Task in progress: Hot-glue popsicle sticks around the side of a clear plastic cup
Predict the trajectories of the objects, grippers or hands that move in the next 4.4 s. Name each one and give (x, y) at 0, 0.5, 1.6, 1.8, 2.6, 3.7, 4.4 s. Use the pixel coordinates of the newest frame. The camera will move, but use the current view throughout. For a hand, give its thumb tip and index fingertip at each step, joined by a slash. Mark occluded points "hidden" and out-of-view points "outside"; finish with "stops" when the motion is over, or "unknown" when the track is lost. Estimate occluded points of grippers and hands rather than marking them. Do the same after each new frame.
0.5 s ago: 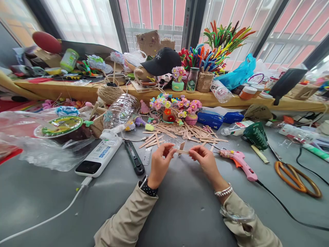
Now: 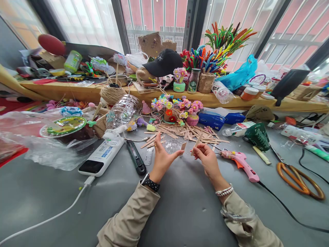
clear plastic cup with sticks glued on: (174, 148) (185, 146) (181, 149) (182, 149) (181, 152) (186, 153) (186, 153)
wooden popsicle stick: (197, 143) (200, 142) (205, 139) (200, 140) (190, 149) (188, 151) (191, 154)
left hand: (182, 150)/(161, 133) (179, 147)/(165, 132) (175, 143)/(170, 137) (175, 143)/(174, 138) (174, 140)/(182, 141) (183, 151)/(178, 140) (186, 157)/(177, 139)
right hand: (195, 147)/(196, 148) (198, 146)/(198, 147) (203, 143)/(203, 145) (199, 146)/(198, 149) (192, 157)/(190, 138) (181, 167)/(196, 138) (182, 166)/(197, 138)

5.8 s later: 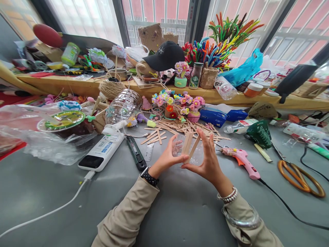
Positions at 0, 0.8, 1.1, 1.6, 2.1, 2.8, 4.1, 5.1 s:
left hand: (189, 156)/(178, 134) (175, 138)/(177, 136) (176, 139)/(178, 138) (190, 157)/(178, 135) (191, 157)/(178, 135) (191, 158)/(178, 135) (189, 156)/(179, 136) (192, 159)/(179, 137)

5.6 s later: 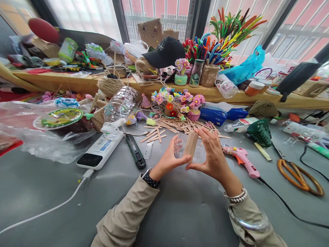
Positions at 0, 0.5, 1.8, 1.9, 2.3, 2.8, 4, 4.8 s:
clear plastic cup with sticks glued on: (189, 149) (188, 148) (187, 148) (187, 148) (186, 147) (175, 144) (176, 142) (176, 142)
wooden popsicle stick: (194, 146) (193, 146) (192, 144) (192, 144) (192, 143) (217, 136) (199, 148) (200, 164)
left hand: (192, 158)/(179, 135) (192, 158)/(179, 136) (191, 156)/(178, 135) (190, 156)/(178, 134) (189, 155)/(175, 132) (184, 149)/(162, 129) (184, 152)/(186, 148) (190, 165)/(188, 164)
right hand: (188, 161)/(197, 131) (186, 163)/(196, 131) (186, 163)/(199, 130) (186, 163)/(200, 130) (187, 161)/(201, 130) (234, 140)/(210, 125) (214, 142)/(188, 145) (231, 157)/(241, 156)

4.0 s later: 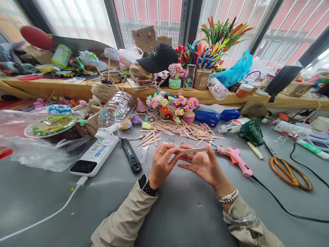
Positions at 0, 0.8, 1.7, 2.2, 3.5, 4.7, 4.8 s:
wooden popsicle stick: (193, 150) (195, 166) (191, 161) stops
pink hot glue gun: (235, 156) (234, 155) (214, 151) stops
left hand: (179, 155)/(180, 151) (186, 168)/(184, 166) (186, 166)/(181, 164) stops
right hand: (207, 144)/(182, 148) (226, 157)/(236, 156) (212, 157)/(218, 157) (213, 159)/(217, 156) (213, 157)/(216, 155) (215, 157)/(217, 152) (215, 157)/(217, 152)

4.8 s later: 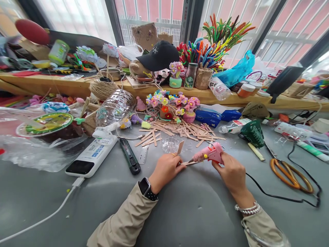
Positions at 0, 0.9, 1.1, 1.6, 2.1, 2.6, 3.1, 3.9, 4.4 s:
right hand: (216, 158)/(218, 153) (217, 158)/(217, 153) (216, 158)/(217, 153) (219, 158)/(219, 153) (218, 157)/(219, 152) (220, 156)/(221, 149) (219, 156)/(221, 150) (223, 156)/(224, 153) (222, 156)/(223, 153)

